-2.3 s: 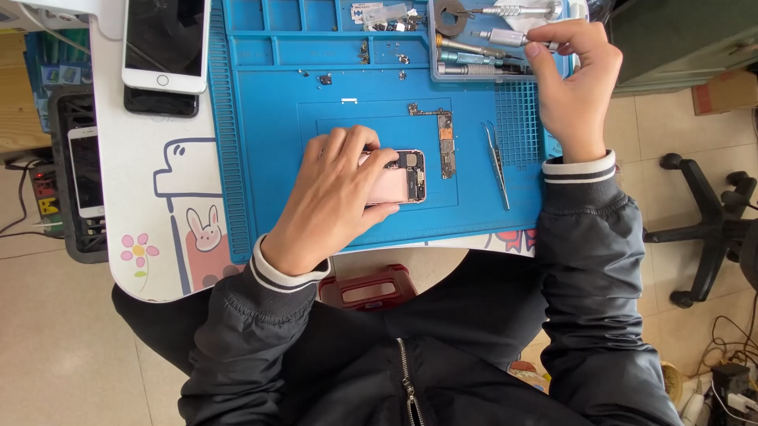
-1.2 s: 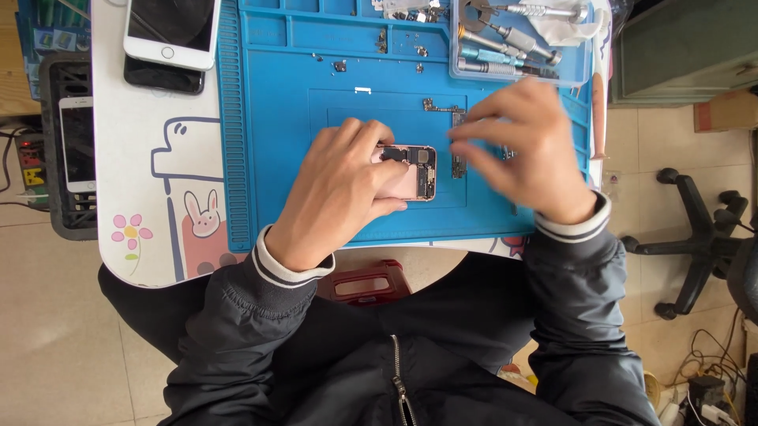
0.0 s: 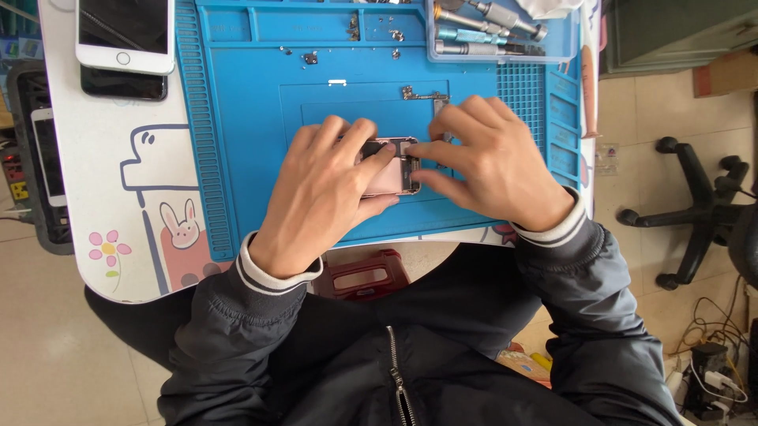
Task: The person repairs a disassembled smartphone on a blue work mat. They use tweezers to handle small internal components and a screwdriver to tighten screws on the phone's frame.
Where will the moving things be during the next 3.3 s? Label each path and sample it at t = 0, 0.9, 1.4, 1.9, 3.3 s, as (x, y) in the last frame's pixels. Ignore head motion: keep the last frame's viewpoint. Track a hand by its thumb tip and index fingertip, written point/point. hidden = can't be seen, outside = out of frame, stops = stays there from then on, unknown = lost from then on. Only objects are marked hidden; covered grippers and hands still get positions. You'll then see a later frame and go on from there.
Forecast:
curved metal tweezers: hidden (558, 80) (572, 74) (556, 82) (595, 92)
right hand: (408, 173)/(412, 148) (533, 77)/(526, 80) (540, 54)/(541, 68) (526, 65)/(527, 79) (550, 71)/(548, 83)

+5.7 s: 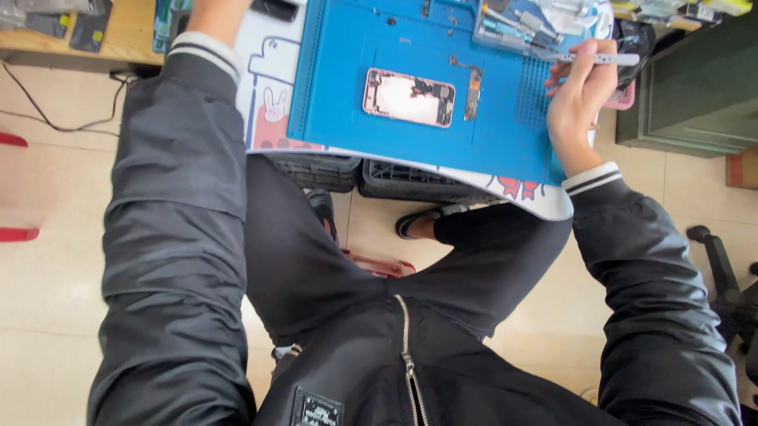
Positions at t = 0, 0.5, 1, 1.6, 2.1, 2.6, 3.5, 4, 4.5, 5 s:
curved metal tweezers: (589, 58) (646, 42) hidden hidden hidden hidden hidden hidden hidden hidden
white lap table with blue work mat: (409, 65) (404, 67) (407, 72) (407, 62) (412, 46) (410, 52) (405, 76) (413, 59) stops
right hand: (591, 45)/(573, 53) (688, 17)/(668, 9) (630, 35)/(616, 37) (620, 22)/(619, 33) (626, 12)/(627, 24) (628, 18)/(626, 28) (634, 23)/(613, 48) (647, 22)/(626, 27) (708, 87)/(684, 88) (549, 249)/(562, 242)

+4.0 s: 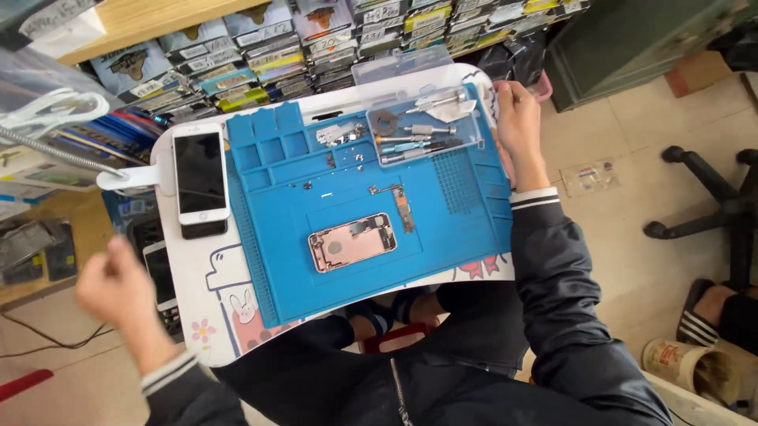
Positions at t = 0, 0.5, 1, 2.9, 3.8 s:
left hand: (114, 239)/(129, 273) (216, 402)/(238, 404) (267, 371)/(237, 386) unknown
right hand: (507, 83)/(494, 87) (584, 117)/(568, 115) (532, 278)/(540, 265) (511, 269)/(535, 249) (516, 267)/(555, 250)

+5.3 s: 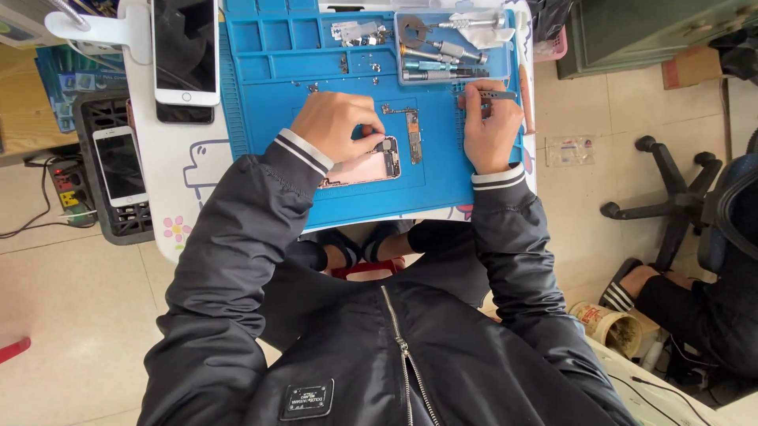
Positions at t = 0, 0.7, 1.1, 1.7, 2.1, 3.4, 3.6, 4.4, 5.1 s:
curved metal tweezers: (488, 95) (489, 96) (488, 96) (448, 111) (436, 118) (430, 132) (430, 132) (430, 130) (412, 139)
left hand: (379, 135)/(376, 137) (380, 129)/(380, 138) (382, 128)/(380, 137) (388, 129)/(385, 123) (390, 132)/(385, 133) (387, 113)/(379, 118) (387, 114)/(380, 119) (359, 133)/(357, 140) (362, 138)/(359, 145)
right hand: (475, 83)/(467, 90) (472, 86)/(467, 91) (470, 87)/(465, 94) (431, 107)/(426, 120) (418, 115)/(413, 129) (410, 128)/(408, 127) (410, 129)/(409, 128) (411, 128)/(408, 130) (394, 140)/(391, 138)

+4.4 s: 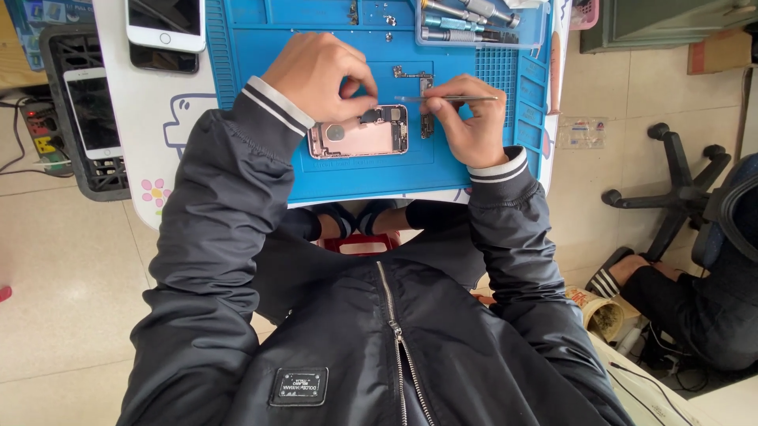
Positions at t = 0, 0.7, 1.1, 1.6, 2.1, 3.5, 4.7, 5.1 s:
silver precision screwdriver: (483, 7) (483, 7) (483, 7) (483, 7) (483, 4) (420, 80) (413, 92) (407, 88)
curved metal tweezers: (449, 98) (424, 106) (424, 107) (496, 105) (482, 99) stops
right hand: (429, 94)/(426, 96) (408, 107)/(405, 103) (409, 105)/(406, 103) (486, 103)/(487, 87) (507, 11)/(504, 5) (401, 88)/(403, 78) (391, 93)/(400, 84) (382, 84)/(395, 71)

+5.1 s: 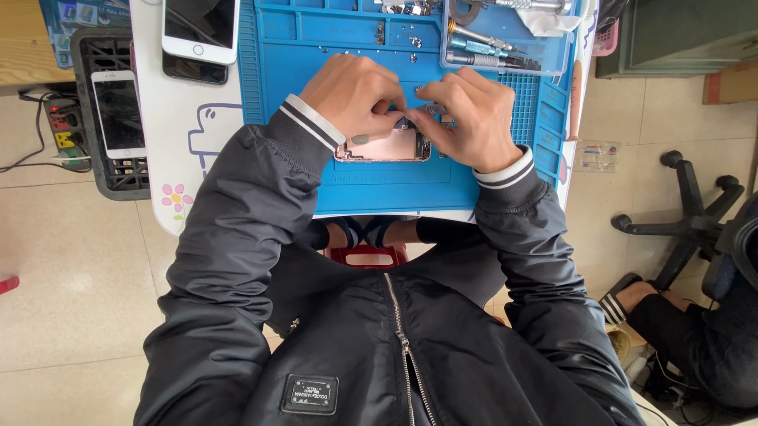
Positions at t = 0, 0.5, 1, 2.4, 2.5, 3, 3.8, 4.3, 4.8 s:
silver precision screwdriver: (431, 109) (419, 98) (418, 99) (430, 107) (470, 83) (519, 25) (503, 33) stops
curved metal tweezers: (507, 125) (507, 125) (507, 125) (507, 125) (507, 125) (507, 125) (507, 125) (506, 144) (512, 157)
right hand: (408, 105)/(422, 94) (424, 90)/(408, 80) (410, 92)/(405, 85) (440, 83)/(432, 79) (493, 60)/(483, 58) (534, 34)/(532, 30) (509, 106)/(530, 101) (509, 154)/(500, 149) (513, 160)/(508, 150)

